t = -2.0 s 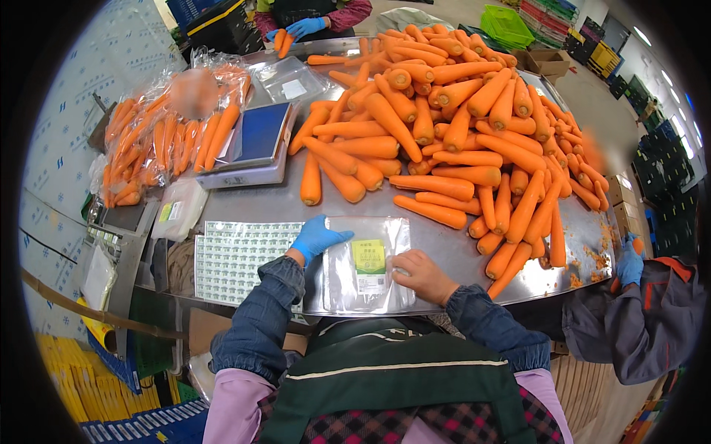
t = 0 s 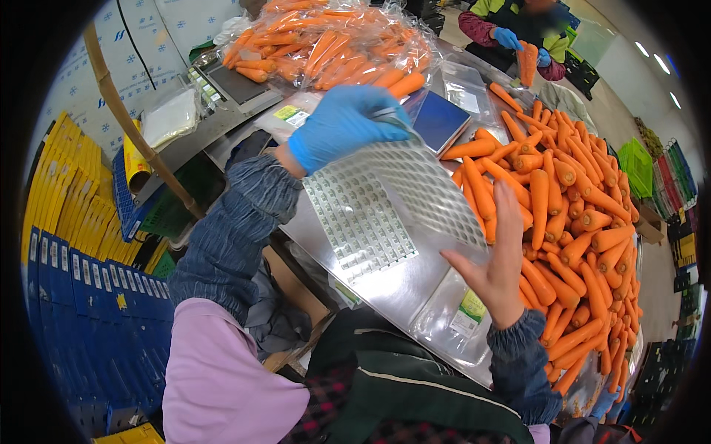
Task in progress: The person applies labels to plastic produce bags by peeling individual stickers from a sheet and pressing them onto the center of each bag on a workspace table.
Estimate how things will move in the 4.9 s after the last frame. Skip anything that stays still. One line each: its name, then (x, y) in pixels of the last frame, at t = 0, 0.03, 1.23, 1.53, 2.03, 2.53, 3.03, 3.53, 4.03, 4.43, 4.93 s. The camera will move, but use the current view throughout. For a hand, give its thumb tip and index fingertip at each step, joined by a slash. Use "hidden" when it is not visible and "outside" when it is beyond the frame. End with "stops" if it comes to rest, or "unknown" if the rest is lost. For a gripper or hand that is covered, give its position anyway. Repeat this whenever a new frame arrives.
sheet of green stickers: (428, 183) (432, 186) (410, 238) (394, 243) (394, 252) (396, 250) (387, 255) (392, 266) (392, 262) (391, 262) (399, 261)
sheet of green stickers: (358, 218) (358, 218) (371, 175) (388, 178) stops
left hand: (400, 139)/(407, 120) (407, 142)/(416, 121) (371, 165)/(383, 185) (379, 198)/(381, 193) (388, 189)/(390, 171) (391, 200)/(394, 191) (392, 197)/(388, 200) (392, 206)/(394, 205) (393, 207)/(396, 206) (392, 207)/(388, 215) (377, 201)/(389, 201)
right hand: (466, 241)/(495, 196) (462, 231)/(494, 179) (440, 258)/(437, 247) (453, 244)/(470, 228) (419, 195)/(414, 178) (420, 200)/(416, 189) (413, 214)/(418, 206) (415, 221)/(419, 217) (421, 209)/(425, 197) (406, 204)/(399, 193) (402, 213)/(399, 201)

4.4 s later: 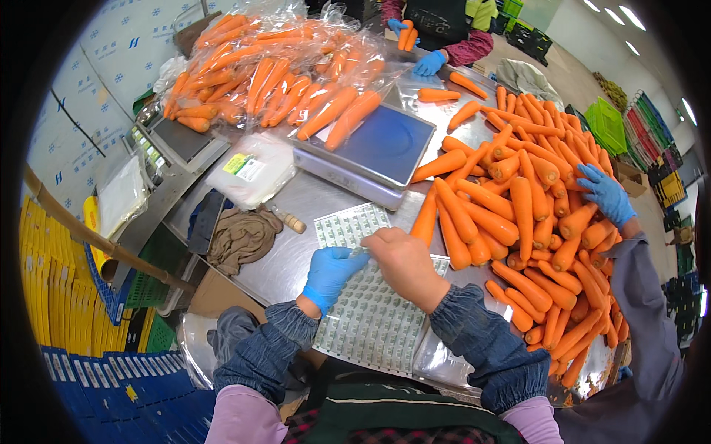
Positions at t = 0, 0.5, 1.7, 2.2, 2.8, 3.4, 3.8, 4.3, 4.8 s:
sheet of green stickers: (375, 313) (383, 310) (379, 286) (379, 286) (379, 286) (379, 286) (379, 286) (380, 293) (373, 266)
clear labeled plastic bag: hidden hidden (462, 335) (462, 335) (499, 250) (499, 250) hidden hidden hidden
left hand: (365, 257)/(362, 266) (347, 255)/(361, 250) (442, 347)/(445, 336) (444, 327)/(443, 324) (441, 335)/(439, 328) (439, 335)/(436, 332) (440, 350)/(445, 337) (377, 211)/(380, 207) (364, 221)/(358, 222)
right hand: (379, 255)/(369, 246) (377, 266)/(370, 255) (476, 342)/(476, 347) (514, 344)/(515, 348) (502, 336)/(511, 341) (495, 336)/(506, 336) (474, 342)/(482, 336) (520, 336)/(526, 336) (533, 341)/(527, 341)

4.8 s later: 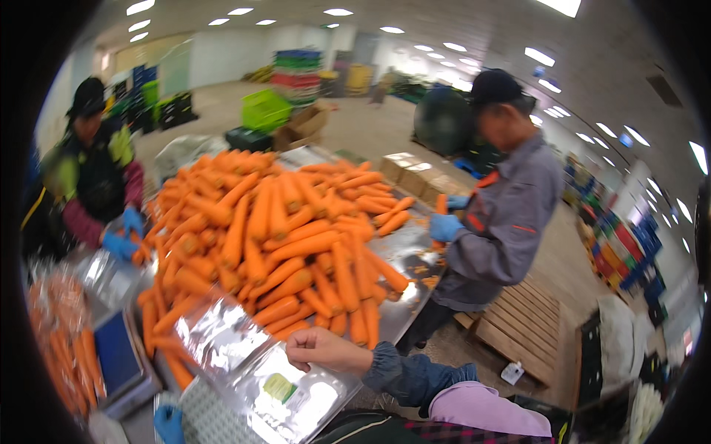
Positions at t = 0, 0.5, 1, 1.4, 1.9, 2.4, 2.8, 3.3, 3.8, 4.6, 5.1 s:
sheet of green stickers: (213, 420) (211, 412) (208, 400) (221, 431) (219, 441) (217, 441) (213, 443) outside (215, 433) stops
left hand: (172, 405)/(171, 409) (168, 398)/(167, 396) (172, 402)/(173, 412) (190, 403)/(187, 404) (192, 410)/(188, 415) (190, 407)/(188, 412) (193, 403)/(190, 412) (193, 404)/(191, 414) (186, 402)/(153, 378) (287, 409)/(279, 406) (284, 409)/(275, 403)
right hand: (292, 354)/(294, 356) (278, 306)/(281, 306) (207, 399)/(186, 366) (219, 388)/(205, 369) (220, 391)/(210, 377) (221, 384)/(214, 377) (202, 381)/(191, 382) (205, 389)/(197, 389) (247, 369)/(250, 368) (312, 364)/(322, 357) (301, 382)/(306, 375)

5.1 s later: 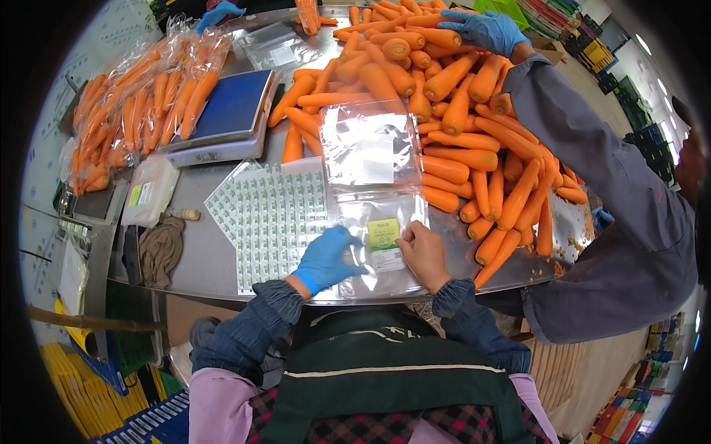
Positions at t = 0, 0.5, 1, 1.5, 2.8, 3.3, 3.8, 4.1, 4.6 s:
left hand: (361, 255)/(358, 244) (327, 221)/(322, 208) (305, 206)/(311, 205) (332, 207)/(336, 208) (257, 164)/(255, 142) (361, 265)/(356, 257) (309, 201)/(312, 197) (358, 259)/(356, 254) (255, 181)/(247, 162)
right hand: (398, 243)/(408, 241) (399, 244)/(407, 239) (409, 238)/(416, 234) (444, 210)/(452, 210) (359, 197)/(363, 194) (397, 244)/(412, 247) (403, 244)/(413, 237) (412, 232)/(424, 227) (393, 218)/(391, 202)

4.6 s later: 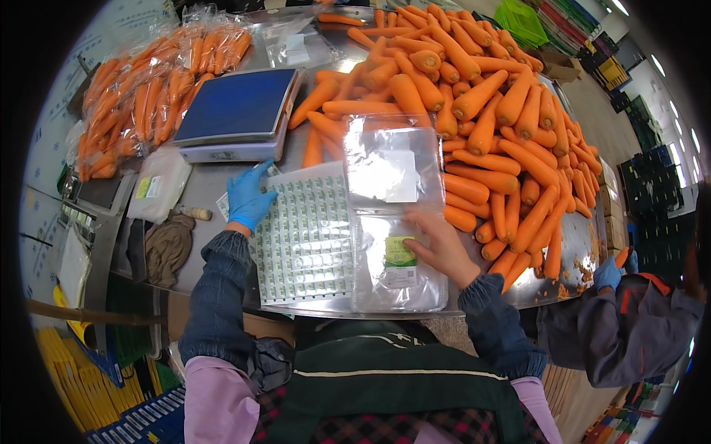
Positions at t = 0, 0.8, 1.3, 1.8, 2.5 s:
sheet of green stickers: (304, 233) (289, 239) (292, 227) (289, 250) (294, 256)
left hand: (275, 183)/(268, 164) (248, 196)/(248, 198) (255, 182)/(253, 173) (250, 182)/(250, 183) (268, 193)/(267, 193)
right hand: (414, 235)/(414, 220) (332, 195)/(332, 169) (349, 183)/(353, 170) (352, 178)/(358, 171) (340, 194)/(331, 185)

